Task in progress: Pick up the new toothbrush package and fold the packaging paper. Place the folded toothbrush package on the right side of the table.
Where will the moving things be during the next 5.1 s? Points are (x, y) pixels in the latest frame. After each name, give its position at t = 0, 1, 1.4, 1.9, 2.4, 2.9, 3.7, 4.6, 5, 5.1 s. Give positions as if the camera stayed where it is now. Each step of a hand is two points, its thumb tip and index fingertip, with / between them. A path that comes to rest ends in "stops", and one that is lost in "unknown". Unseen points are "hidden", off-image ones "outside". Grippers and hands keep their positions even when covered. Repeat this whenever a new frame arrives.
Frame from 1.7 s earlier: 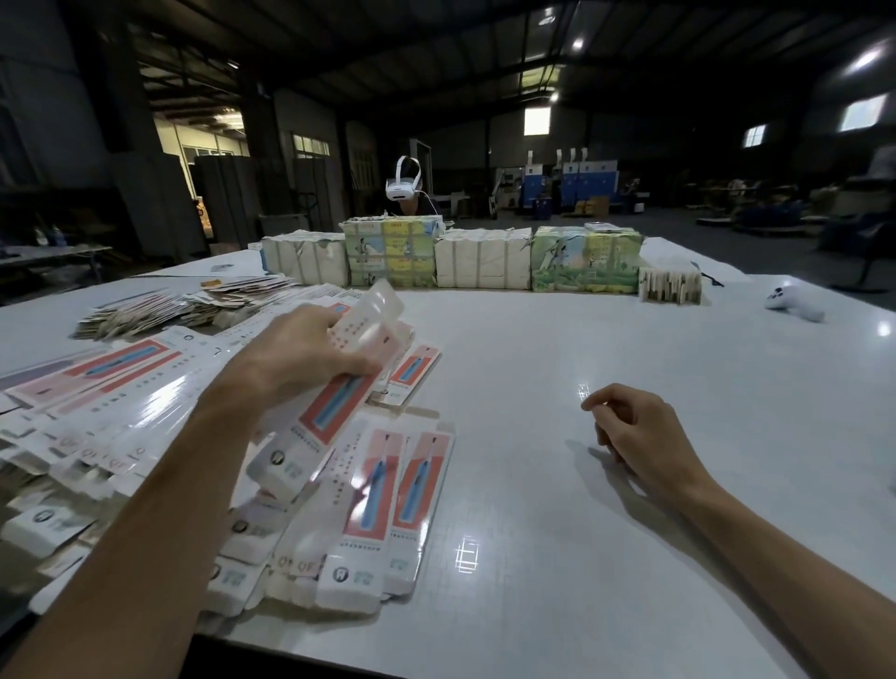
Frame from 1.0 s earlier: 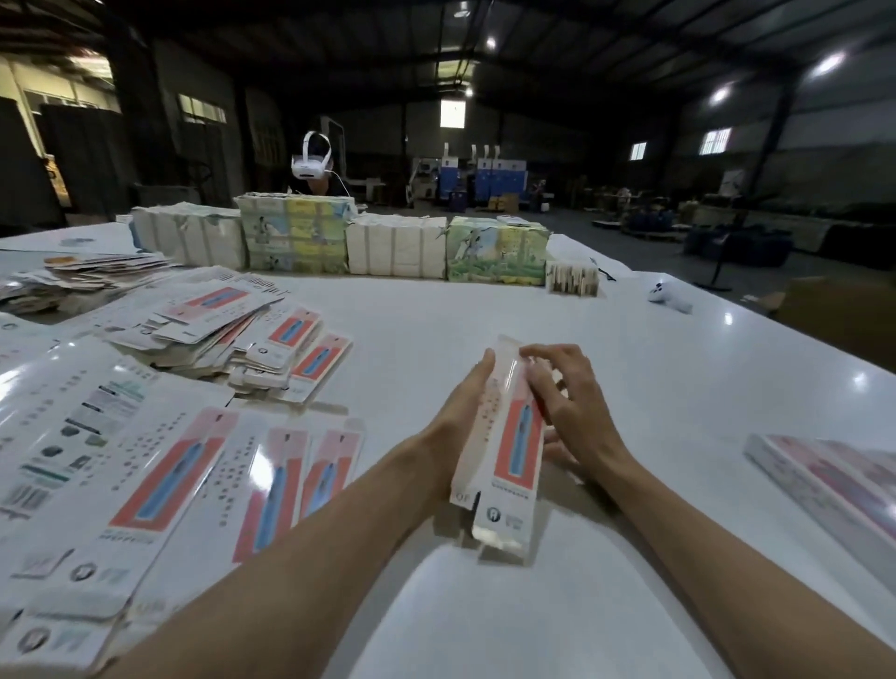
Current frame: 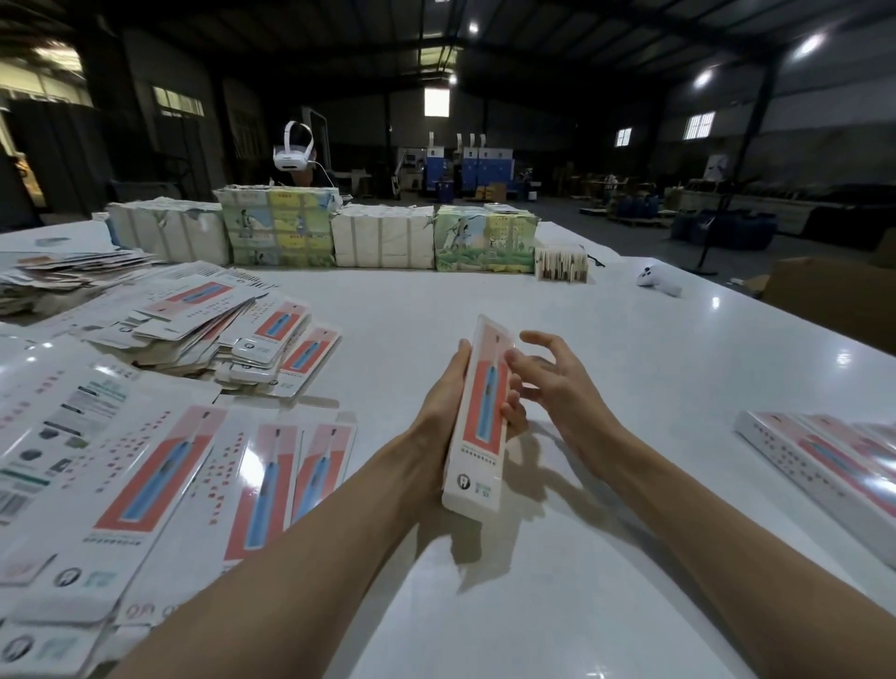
white and pink toothbrush box: (483, 413) (497, 431) (496, 436) (492, 447) (504, 446) (498, 449) (481, 438) (493, 419) (527, 399) (576, 395)
left hand: (478, 345)/(517, 377) (542, 404)/(491, 337) (545, 412)/(504, 345) (550, 420)/(518, 356) (556, 431)/(520, 348) (557, 425)/(521, 343) (537, 403)/(496, 343) (488, 354)/(458, 353) (501, 347)/(468, 335) (523, 381)/(515, 359)
right hand: (508, 349)/(516, 340) (515, 349)/(511, 340) (540, 337)/(531, 341) (545, 355)/(524, 350) (543, 356)/(528, 354) (548, 358)/(529, 359) (522, 353)/(512, 350) (498, 365)/(502, 376) (517, 404)/(524, 364) (559, 404)/(564, 365)

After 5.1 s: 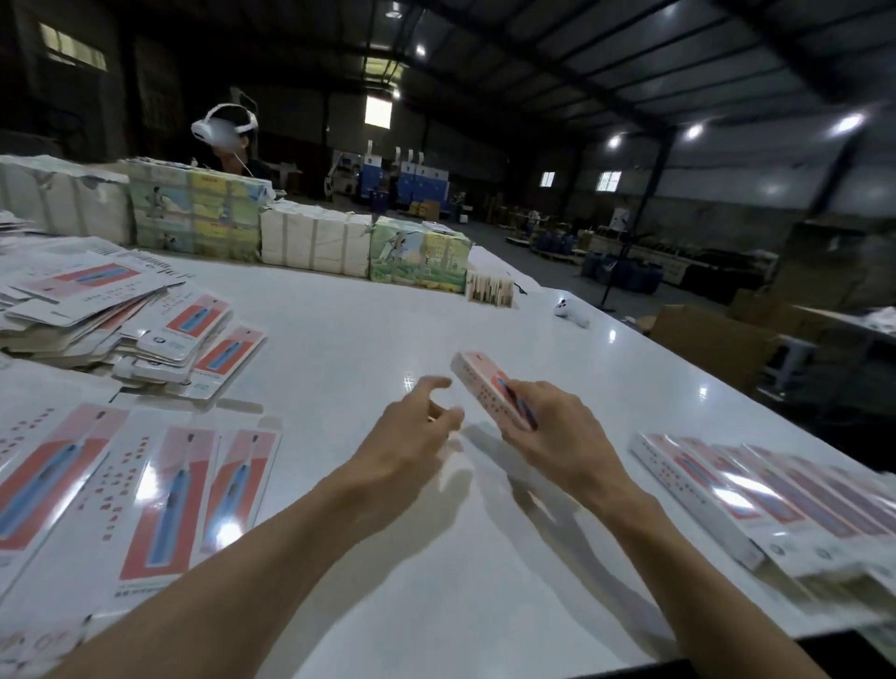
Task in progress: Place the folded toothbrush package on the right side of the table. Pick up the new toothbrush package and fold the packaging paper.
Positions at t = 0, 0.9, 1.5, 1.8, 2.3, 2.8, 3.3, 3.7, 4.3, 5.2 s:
white and pink toothbrush box: (515, 409) (687, 476) stops
white and pink toothbrush box: (34, 490) (34, 490) (34, 490) (21, 490) outside (336, 381) (432, 438) (423, 439) (397, 426) (420, 437)
left hand: (455, 395)/(449, 374) (457, 443)/(477, 451) (401, 385)/(393, 390) (189, 420)/(122, 383) (62, 503)/outside (346, 367)/(346, 364) (456, 409)/(446, 408) (404, 358)/(442, 395) (404, 355)/(433, 406) (468, 413)/(421, 345)
right hand: (487, 419)/(493, 382) (544, 401)/(549, 390) (463, 390)/(449, 388) (455, 391)/(440, 389) (453, 391)/(439, 392) (457, 390)/(442, 389) (456, 366)/(450, 354) (443, 377)/(436, 373) (441, 368)/(445, 354) (444, 368)/(442, 341)

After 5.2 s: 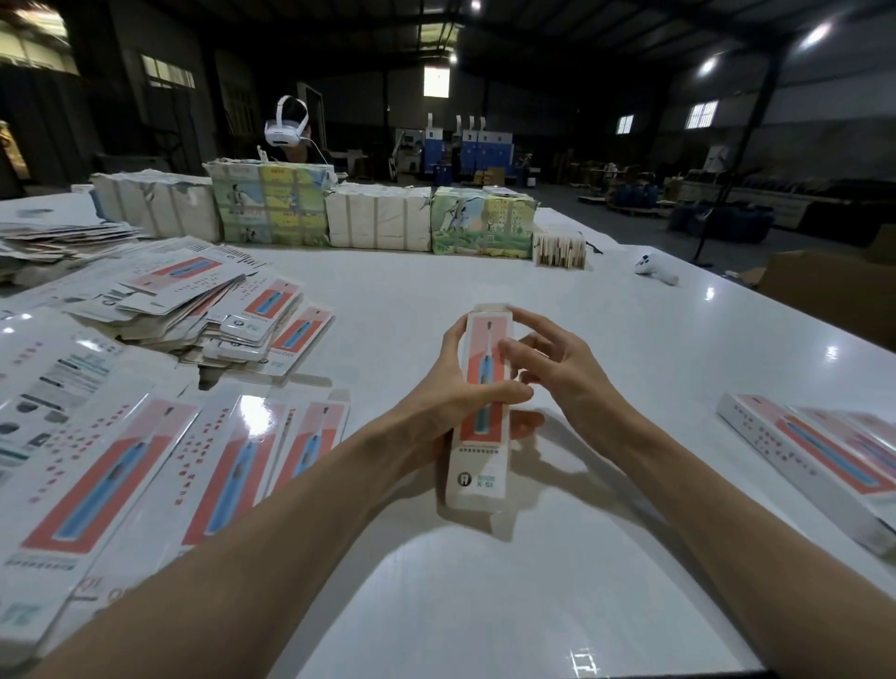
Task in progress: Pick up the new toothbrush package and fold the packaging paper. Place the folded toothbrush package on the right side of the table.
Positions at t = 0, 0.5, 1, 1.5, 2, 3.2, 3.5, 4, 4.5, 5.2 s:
white and pink toothbrush box: (482, 409) (480, 420) (483, 427) (489, 432) (484, 432) (471, 428) (492, 411) (438, 378) (636, 396) (889, 461)
left hand: (532, 382)/(479, 313) (528, 399)/(482, 330) (536, 410)/(503, 340) (541, 414)/(506, 329) (543, 413)/(510, 316) (529, 400)/(486, 331) (488, 335)/(497, 352) (449, 310)/(481, 341) (527, 397)/(521, 371) (528, 429)/(545, 431)
right hand: (503, 336)/(501, 306) (521, 325)/(512, 326) (539, 334)/(520, 332) (534, 335)/(521, 335) (539, 340)/(518, 337) (512, 341)/(504, 339) (515, 338)/(521, 329) (457, 388)/(481, 374) (592, 395)/(603, 343) (695, 420)/(709, 389)

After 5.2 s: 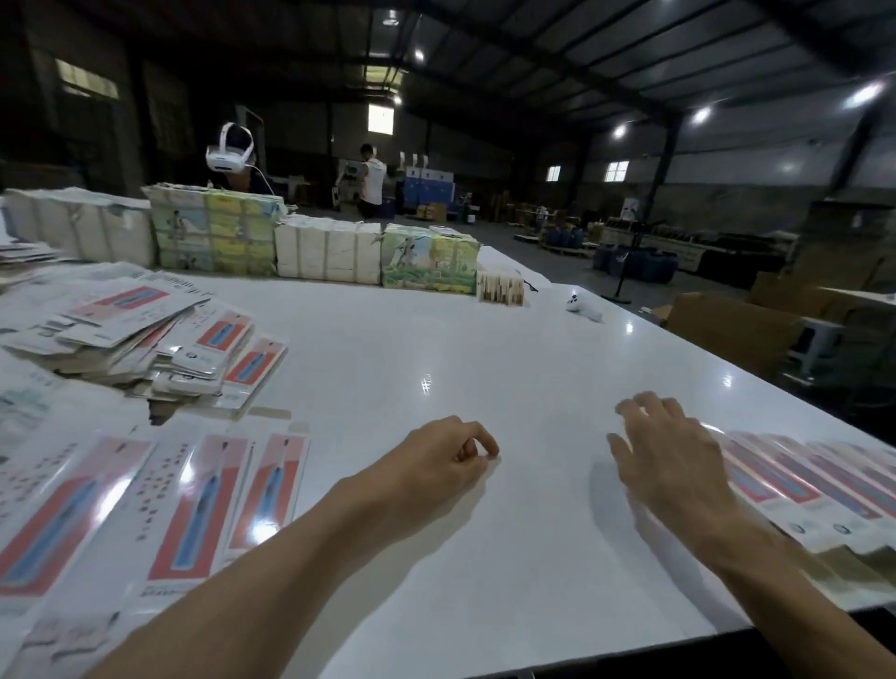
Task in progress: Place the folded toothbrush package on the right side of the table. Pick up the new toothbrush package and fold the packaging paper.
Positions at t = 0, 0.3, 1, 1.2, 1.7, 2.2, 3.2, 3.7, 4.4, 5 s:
white and pink toothbrush box: (188, 524) (188, 524) (188, 524) (175, 544) (324, 406) (418, 419) (420, 428) (415, 419) (426, 434) (417, 452)
left hand: (479, 452)/(494, 453) (458, 419)/(458, 411) (285, 463)/(212, 443) (259, 505)/(181, 469) (347, 375)/(337, 382) (386, 358)/(439, 392) (422, 358)/(449, 411) (407, 359)/(439, 390) (469, 395)/(422, 345) (463, 427)/(429, 368)
right hand: (617, 439)/(626, 413) (463, 390)/(459, 400) (463, 401)/(449, 403) (463, 402)/(449, 402) (464, 403)/(450, 403) (471, 384)/(462, 377) (449, 349)/(437, 359) (434, 369)/(444, 345) (442, 372)/(441, 347) (465, 360)/(456, 357)

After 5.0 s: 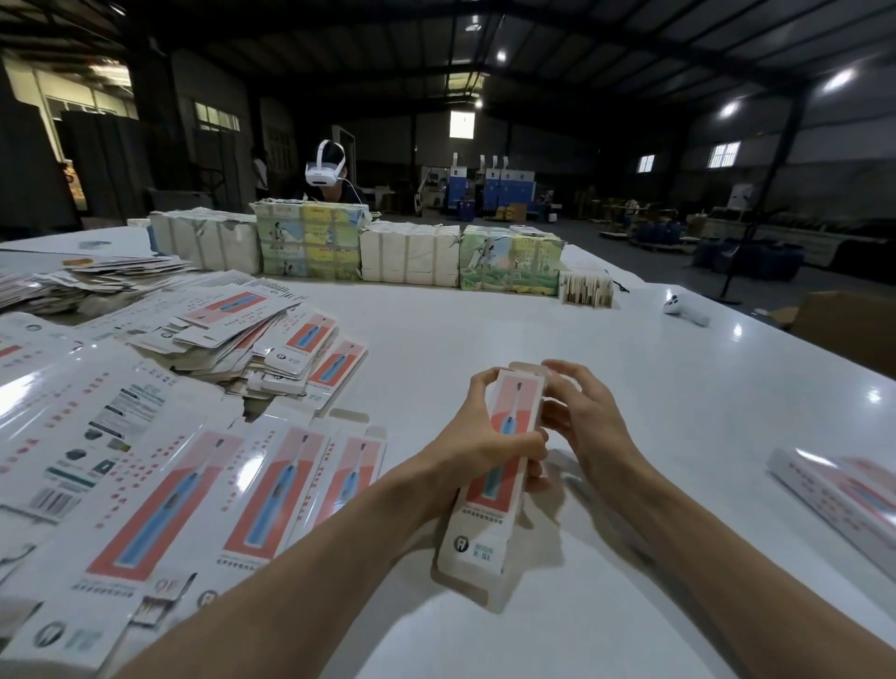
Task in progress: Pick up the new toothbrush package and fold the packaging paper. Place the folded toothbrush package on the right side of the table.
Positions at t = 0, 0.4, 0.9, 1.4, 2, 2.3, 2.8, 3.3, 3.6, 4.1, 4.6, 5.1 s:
white and pink toothbrush box: (494, 469) (497, 475) (505, 479) (494, 473) (511, 464) (514, 446) (621, 417) (880, 528) (888, 543) outside stops
white and pink toothbrush box: (263, 507) (263, 507) (263, 507) (263, 507) (263, 507) (263, 507) (263, 507) (263, 507) (263, 507) (263, 507) (263, 507) (269, 479)
left hand: (545, 445)/(508, 377) (549, 448)/(512, 379) (555, 457)/(517, 367) (541, 441)/(504, 370) (537, 408)/(479, 367) (489, 366)/(517, 394) (527, 423)/(550, 437) (544, 463)/(569, 479) (544, 461)/(569, 478) (521, 459)/(521, 477) (379, 441)/(338, 416) (323, 475)/(287, 443)
right hand: (548, 369)/(538, 366) (547, 376)/(520, 374) (548, 380)/(531, 380) (533, 380)/(522, 371) (529, 386)/(525, 369) (498, 401)/(494, 400) (577, 424)/(587, 378) (794, 516)/(803, 474) (769, 491)/(780, 455) (525, 397)/(509, 399) (533, 403)/(514, 404) (528, 406)/(511, 406)

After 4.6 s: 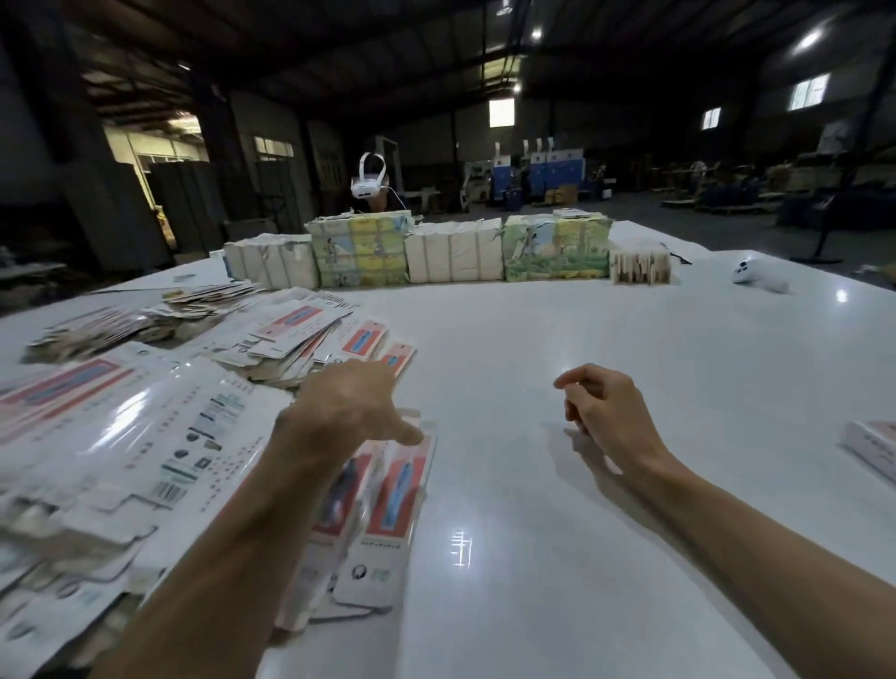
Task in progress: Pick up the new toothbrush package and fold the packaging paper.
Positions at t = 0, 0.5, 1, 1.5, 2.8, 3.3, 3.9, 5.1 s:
white and pink toothbrush box: (333, 501) (333, 470) (532, 415) (555, 447) (542, 441) (549, 443) (534, 456) (543, 467)
left hand: (427, 432)/(388, 411) (379, 465)/(347, 438) (559, 388)/(552, 379) (577, 408)/(579, 418) (519, 355)/(565, 384) (583, 378)/(549, 342) (588, 427)/(552, 368) (600, 440)/(563, 357)
right hand: (578, 389)/(558, 391) (573, 391)/(554, 392) (603, 366)/(586, 360) (570, 373)/(560, 359) (556, 367)/(562, 356) (564, 361)/(564, 345) (587, 352)/(575, 356) (591, 373)/(568, 366)

